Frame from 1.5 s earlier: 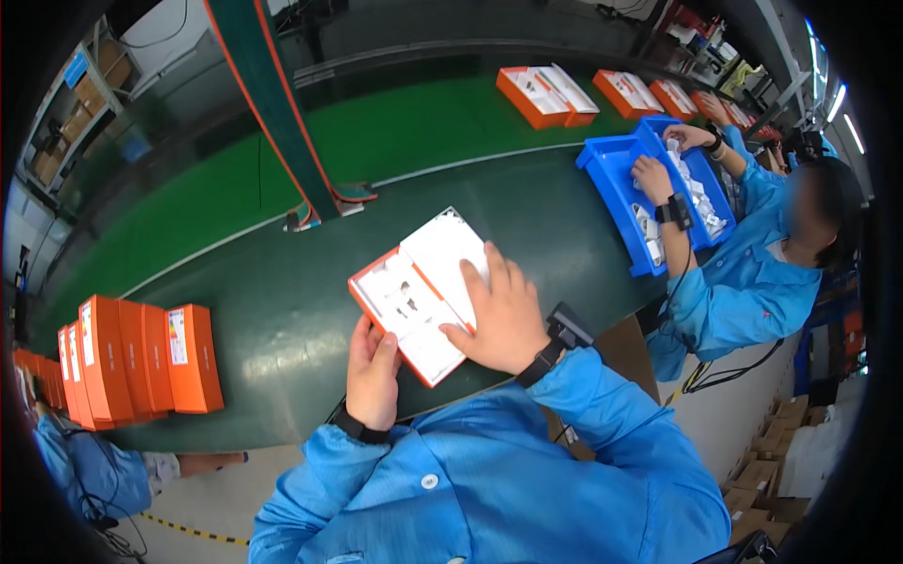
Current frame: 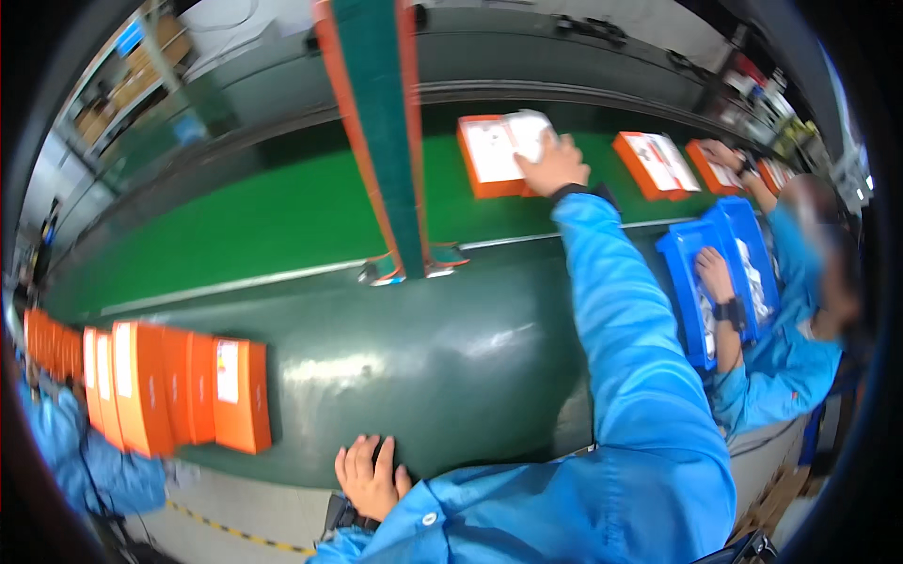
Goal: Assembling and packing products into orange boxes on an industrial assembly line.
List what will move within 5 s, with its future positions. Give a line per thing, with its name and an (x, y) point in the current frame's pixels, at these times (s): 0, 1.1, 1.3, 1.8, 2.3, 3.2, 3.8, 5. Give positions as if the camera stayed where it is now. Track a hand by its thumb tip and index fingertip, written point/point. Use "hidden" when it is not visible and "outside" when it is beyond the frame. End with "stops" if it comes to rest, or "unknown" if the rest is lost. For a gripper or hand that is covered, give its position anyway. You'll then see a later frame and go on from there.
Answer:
open orange box with lid and white insert: (505, 152) (673, 180) stops
orange box base: (241, 393) (267, 382) (270, 385) (437, 486) (432, 493) (456, 507) (406, 498) (446, 488)
orange printed box lid: hidden hidden hidden hidden hidden hidden (457, 461) (561, 376)
left hand: (404, 471)/(391, 443) (298, 405)/(254, 367) (283, 386)/(244, 356) (443, 499)/(387, 427) (422, 506)/(416, 437) (428, 511)/(423, 425) (420, 493)/(410, 407) (404, 450)/(434, 400)
right hand: (521, 158)/(552, 132) (506, 378)/(508, 359) (508, 375)/(509, 358) (437, 507)/(435, 411) (437, 511)/(451, 414) (468, 504)/(464, 399) (477, 477)/(477, 379) (530, 429)/(523, 400)

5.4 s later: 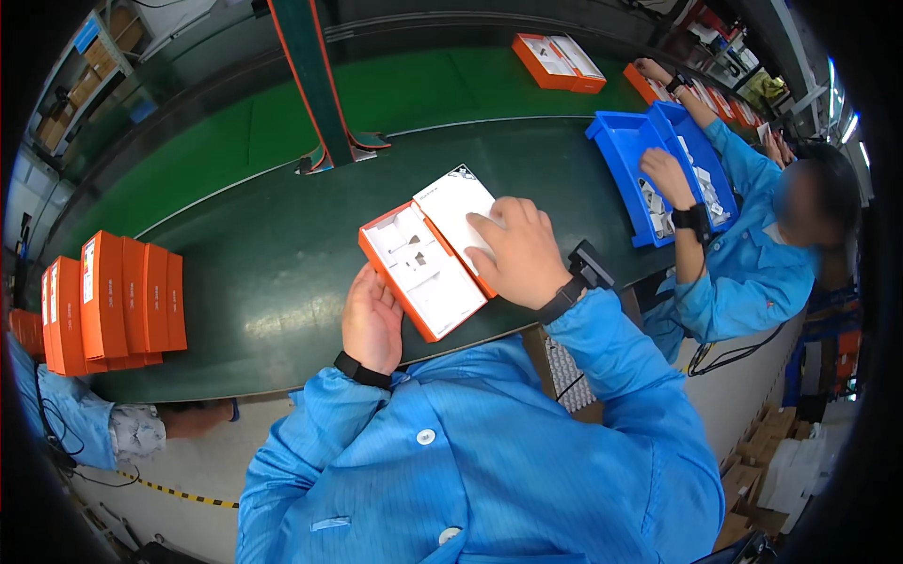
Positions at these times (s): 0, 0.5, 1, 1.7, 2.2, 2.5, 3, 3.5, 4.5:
orange box base: (420, 271) (421, 256) (446, 114) (413, 59) (436, 50) stops
orange printed box lid: (463, 211) (465, 208) (488, 85) (445, 45) (604, 37) stops
white cardboard insert: (460, 214) (478, 194) (500, 65) (452, 33) (607, 28) stops
orange box base: (103, 295) (103, 295) (103, 295) (103, 295) (103, 295) (103, 295) (103, 295) (114, 288) (353, 309)
left hand: (368, 272)/(383, 253) (393, 267)/(380, 247) (336, 353)/(321, 324) (350, 361)/(332, 335) (343, 354)/(329, 328) (285, 345)/(278, 323) (97, 320)/(63, 301) (124, 309)/(89, 297) (339, 364)/(331, 306)
right hand: (478, 258)/(478, 220) (464, 273)/(480, 209) (475, 145)/(497, 96) (440, 76)/(469, 53) (430, 240)/(432, 207) (428, 264)/(426, 231) (444, 254)/(440, 223) (442, 252)/(437, 223) (374, 370)/(374, 265)

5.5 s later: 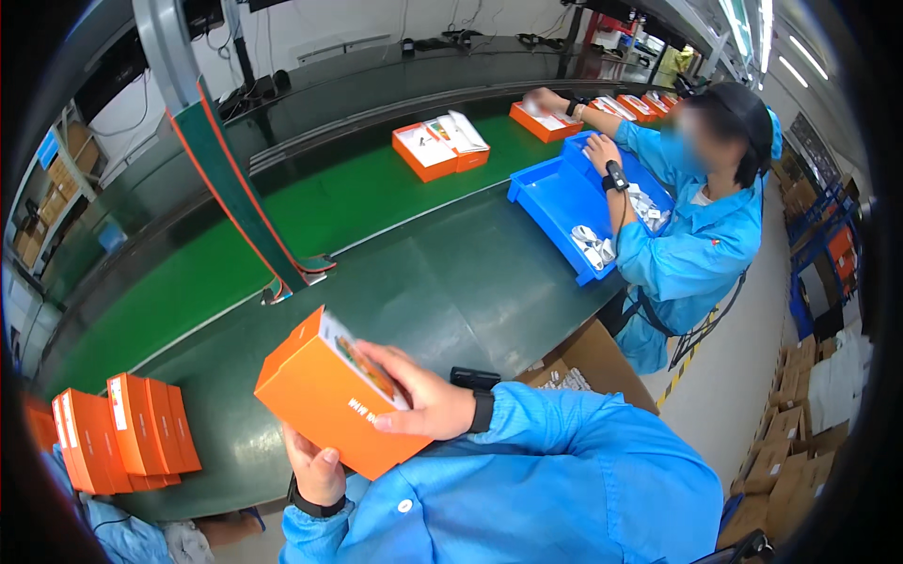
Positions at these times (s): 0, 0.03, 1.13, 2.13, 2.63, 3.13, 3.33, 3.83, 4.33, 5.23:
orange box base: (303, 402) (303, 407) (328, 401) (374, 361) (375, 366) (369, 244) (354, 184) (345, 185) stops
orange printed box lid: (353, 392) (358, 374) (423, 288) (408, 322) (403, 320) (402, 207) (387, 162) (370, 168) (381, 179) (381, 179)
white cardboard insert: hidden hidden (367, 335) (408, 316) (402, 314) (405, 199) (391, 152) (373, 157) (388, 164) (388, 164)
orange box base: (134, 423) (134, 423) (134, 423) (134, 423) (134, 423) (134, 423) (134, 423) (134, 423) (134, 423) (153, 415)
left hand: (327, 449)/(302, 394) (322, 449)/(299, 395) (305, 418)/(327, 385) (363, 374)/(350, 359) (369, 387)/(353, 365) (362, 444)/(338, 417) (365, 448)/(341, 421) (370, 447)/(346, 423) (374, 432)/(354, 409) (168, 419)/(136, 406)
right hand: (378, 419)/(365, 338) (380, 412)/(373, 329) (434, 338)/(418, 310) (432, 361)/(431, 309) (427, 368)/(428, 310) (421, 249)/(432, 200) (395, 193)/(414, 151) (379, 190)/(394, 159) (393, 320)/(383, 292) (412, 397)/(397, 378)

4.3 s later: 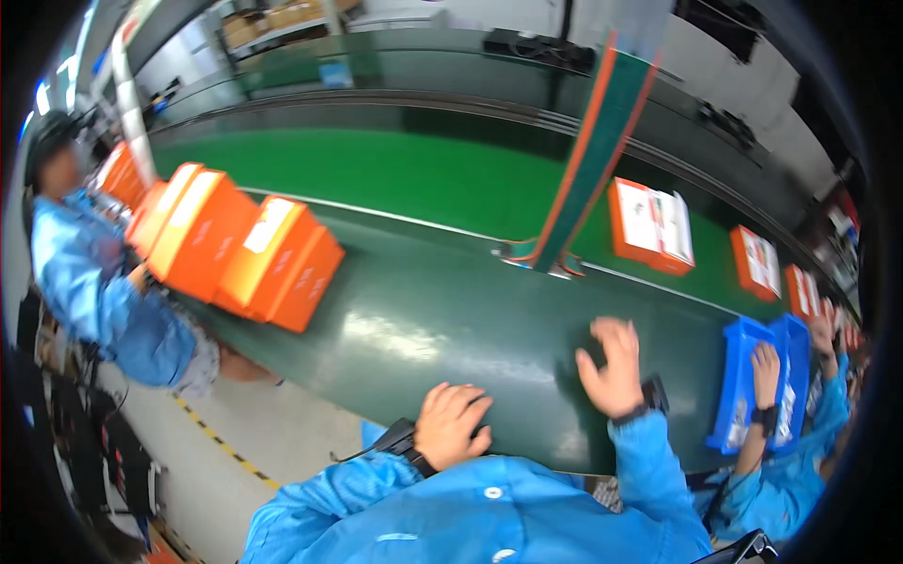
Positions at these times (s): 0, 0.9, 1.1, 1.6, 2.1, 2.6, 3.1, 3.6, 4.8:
orange box base: (264, 254) (290, 261) (294, 261) (370, 304) (502, 422) (510, 424) (511, 418) (465, 390) (479, 378)
left hand: (485, 429)/(489, 400) (304, 276)/(276, 240) (297, 277)/(267, 233) (372, 347)/(334, 273) (497, 455)/(479, 383) (482, 446)/(493, 395) (494, 455)/(499, 383) (447, 424)/(462, 365) (427, 350)/(501, 345)
right hand: (584, 357)/(597, 329) (538, 426)/(542, 402) (537, 424)/(543, 400) (540, 429)/(547, 406) (508, 460)/(524, 390) (522, 453)/(531, 388) (517, 442)/(528, 380) (573, 412)/(569, 360) (584, 391)/(578, 354)

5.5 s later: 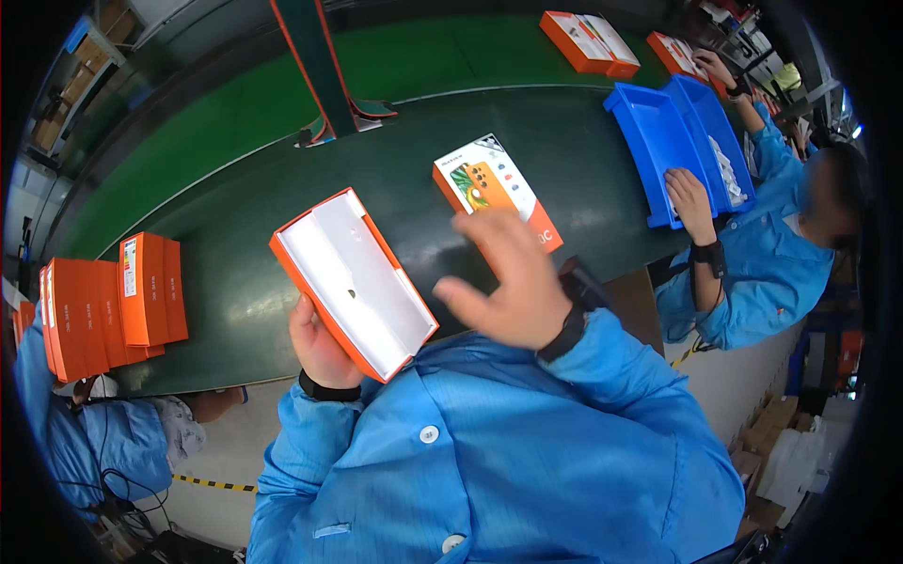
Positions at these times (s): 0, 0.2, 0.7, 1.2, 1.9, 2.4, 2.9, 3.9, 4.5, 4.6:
orange box base: (354, 285) (379, 287) (382, 264) (411, 247) (431, 49) (399, 23) (413, 18) stops
orange printed box lid: (494, 193) (494, 193) (494, 193) (475, 190) (485, 26) (444, 15) (475, 18) stops
white cardboard insert: (358, 282) (398, 278) (486, 215) (477, 190) (489, 15) (443, 3) (471, 6) stops
left hand: (294, 295)/(337, 259) (328, 303)/(371, 265) (328, 264)/(361, 237) (376, 263)/(366, 238) (346, 356)/(330, 322) (360, 361)/(340, 336) (361, 346)/(349, 324) outside outside outside
right hand: (446, 288)/(460, 220) (419, 326)/(417, 275) (517, 230)/(510, 197) (466, 265)/(490, 199) (482, 95)/(506, 43) (435, 48)/(459, 22) (426, 193)/(431, 156) (437, 316)/(430, 274) (441, 313)/(432, 272) (445, 316)/(436, 275)

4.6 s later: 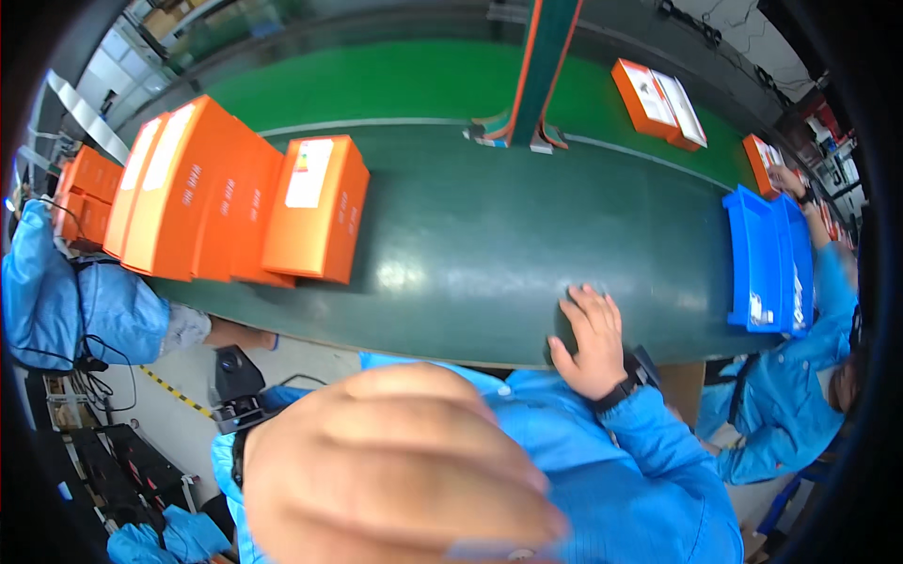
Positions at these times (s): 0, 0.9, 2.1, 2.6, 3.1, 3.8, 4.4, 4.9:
closed orange box: (176, 186) (176, 186) (208, 176) (533, 280) (530, 300) (545, 305) (553, 284) (540, 297)
left hand: (478, 548)/(486, 548) (343, 248)/(301, 202) (198, 210)/(162, 160) (514, 357)/(466, 260) (522, 327)/(515, 270) (531, 323)/(528, 259) (517, 305)/(531, 264) (520, 331)/(523, 281)
right hand: (557, 343)/(565, 305) (559, 347)/(565, 311) (559, 345)/(564, 312) (534, 388)/(566, 274) (571, 320)/(546, 285) (550, 342)/(564, 263) (539, 352)/(596, 265) (537, 365)/(580, 270)

